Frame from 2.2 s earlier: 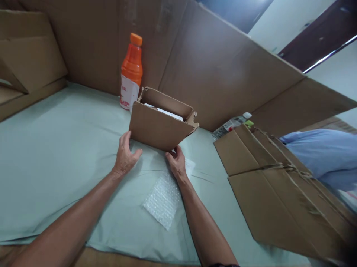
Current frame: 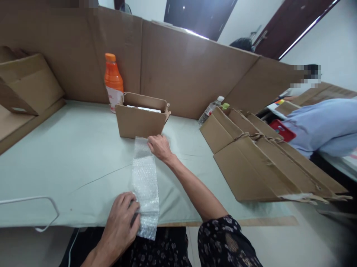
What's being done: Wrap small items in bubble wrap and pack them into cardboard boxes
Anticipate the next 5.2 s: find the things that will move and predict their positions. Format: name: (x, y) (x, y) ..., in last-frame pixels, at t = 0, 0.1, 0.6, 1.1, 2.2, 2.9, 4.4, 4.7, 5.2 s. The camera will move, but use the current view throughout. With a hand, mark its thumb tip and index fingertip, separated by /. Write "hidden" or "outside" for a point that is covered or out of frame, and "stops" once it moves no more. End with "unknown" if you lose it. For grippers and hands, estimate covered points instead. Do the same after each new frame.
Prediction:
cardboard box holding a white carton: (142, 119) (142, 119) (142, 119) (142, 119) (142, 119) (142, 119) (146, 120) (147, 148) (151, 160)
bubble wrap strip: (146, 187) (146, 192) (143, 188) (145, 176) (139, 176) (138, 183) (168, 190) (202, 174) (170, 159)
left hand: (134, 213)/(140, 212) (134, 215)/(140, 212) (133, 211)/(136, 207) (124, 203)/(130, 187) (135, 196)/(136, 186) (128, 207)/(134, 191) (143, 119)/(148, 119) (139, 157)/(149, 157) (130, 171)/(135, 161)
right hand: (150, 144)/(148, 143) (149, 147)/(146, 139) (155, 181)/(146, 174) (158, 204)/(153, 203) (150, 208)/(144, 198) (146, 203)/(141, 197) (172, 189)/(171, 183) (205, 176)/(204, 171) (175, 159)/(176, 161)

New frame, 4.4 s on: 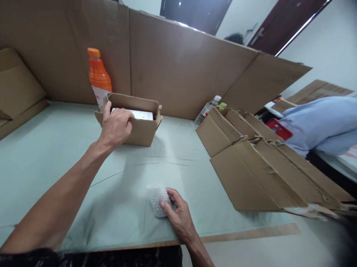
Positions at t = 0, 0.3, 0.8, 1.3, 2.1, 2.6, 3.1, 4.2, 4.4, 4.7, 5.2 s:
cardboard box holding a white carton: (134, 122) (131, 156) (136, 171) (134, 171) (127, 167) (127, 167) (122, 167) (204, 140) (206, 134) (211, 130) (203, 127)
bubble wrap strip: (158, 201) (196, 184) (156, 172) (153, 182) (148, 181) (152, 188) (154, 186) hidden hidden hidden hidden
left hand: (130, 121)/(136, 121) (120, 169)/(132, 168) (106, 188)/(111, 177) (99, 179)/(102, 172) (99, 181)/(97, 169) (100, 181)/(101, 163) (88, 195)/(65, 166) (184, 145)/(178, 134) (189, 144)/(184, 132) (191, 148)/(194, 139) (144, 145)/(144, 141)
right hand: (163, 200)/(163, 192) (198, 188)/(197, 181) (160, 174)/(162, 175) (152, 175)/(163, 182) (158, 188)/(163, 195) (158, 195)/(156, 198) (177, 200)/(177, 179) (200, 168)/(208, 156) (199, 161)/(208, 151) (197, 162)/(198, 153) (187, 164)/(186, 157)

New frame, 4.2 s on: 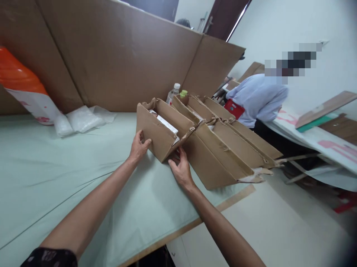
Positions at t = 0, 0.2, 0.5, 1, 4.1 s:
cardboard box holding a white carton: (165, 131) (167, 125) (170, 120) (167, 119) (167, 119)
left hand: (150, 139)/(143, 129) (157, 137)/(151, 126) (160, 141)/(162, 130) (105, 150)/(105, 145) outside
right hand: (169, 159)/(176, 145) (168, 152)/(176, 140) (168, 153)/(168, 144) (158, 158)/(157, 151) (97, 181)/(92, 160)

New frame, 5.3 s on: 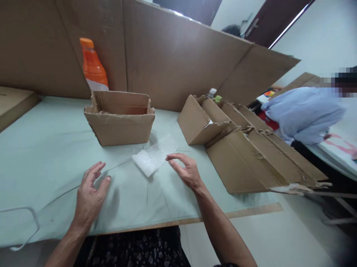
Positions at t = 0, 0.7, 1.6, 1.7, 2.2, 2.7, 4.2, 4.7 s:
cardboard box holding red snack packets: (121, 120) (121, 120) (121, 120) (121, 120) (121, 120) (121, 120) (125, 118) (122, 159)
bubble wrap strip: (155, 155) (144, 168) (154, 177) (155, 178) (156, 181) (155, 187) (169, 184) (166, 138)
left hand: (111, 175)/(106, 164) (123, 186)/(123, 174) (134, 204)/(138, 195) (140, 210)/(146, 201) (142, 198)/(146, 187) (144, 199)/(148, 188) (115, 117)/(117, 116) (105, 189)/(113, 185)
right hand: (169, 158)/(166, 156) (161, 163)/(160, 154) (160, 188)/(163, 173) (164, 193)/(169, 175) (164, 209)/(161, 199) (162, 211)/(160, 199) (174, 187)/(171, 184) (179, 148)/(178, 143)

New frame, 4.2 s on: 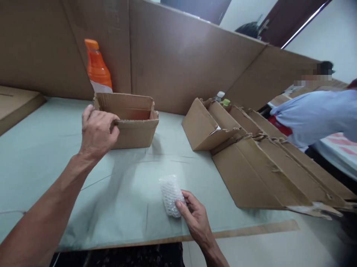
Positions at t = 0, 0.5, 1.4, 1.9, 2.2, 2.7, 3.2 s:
cardboard box holding red snack packets: (127, 122) (120, 171) (119, 165) (175, 191) (200, 191) (237, 177) (239, 174)
bubble wrap strip: (171, 196) (176, 148) (244, 176) stops
left hand: (116, 122)/(119, 120) (100, 203)/(109, 199) (101, 188)/(91, 171) (138, 196)/(135, 184) (160, 180)/(154, 175) (213, 198)/(208, 172) (165, 169)/(169, 165)
right hand: (177, 200)/(173, 195) (186, 162)/(184, 155) (158, 195)/(162, 166) (193, 230)/(194, 216) (203, 241)/(217, 223) (223, 221)/(231, 205) (186, 223)/(181, 210)

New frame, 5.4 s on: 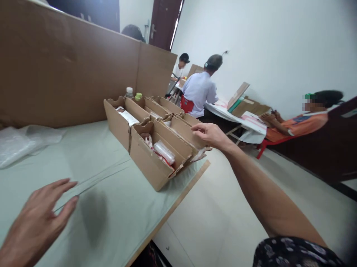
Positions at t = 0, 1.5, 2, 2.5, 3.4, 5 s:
bubble wrap strip: (164, 152) (172, 156) (134, 104) (49, 127) (59, 130) hidden
bubble wrap sheet: hidden (201, 127) (147, 129) (55, 117) (69, 123) hidden
left hand: (88, 191)/(91, 178) (165, 151)/(163, 149) (129, 108)/(123, 107) (72, 124)/(56, 124) (117, 130)/(117, 129) (160, 109)/(163, 108)
right hand: (192, 135)/(188, 134) (199, 125)/(201, 128) (177, 119)/(168, 117) (187, 131)/(181, 126) (183, 121)/(183, 121) unknown

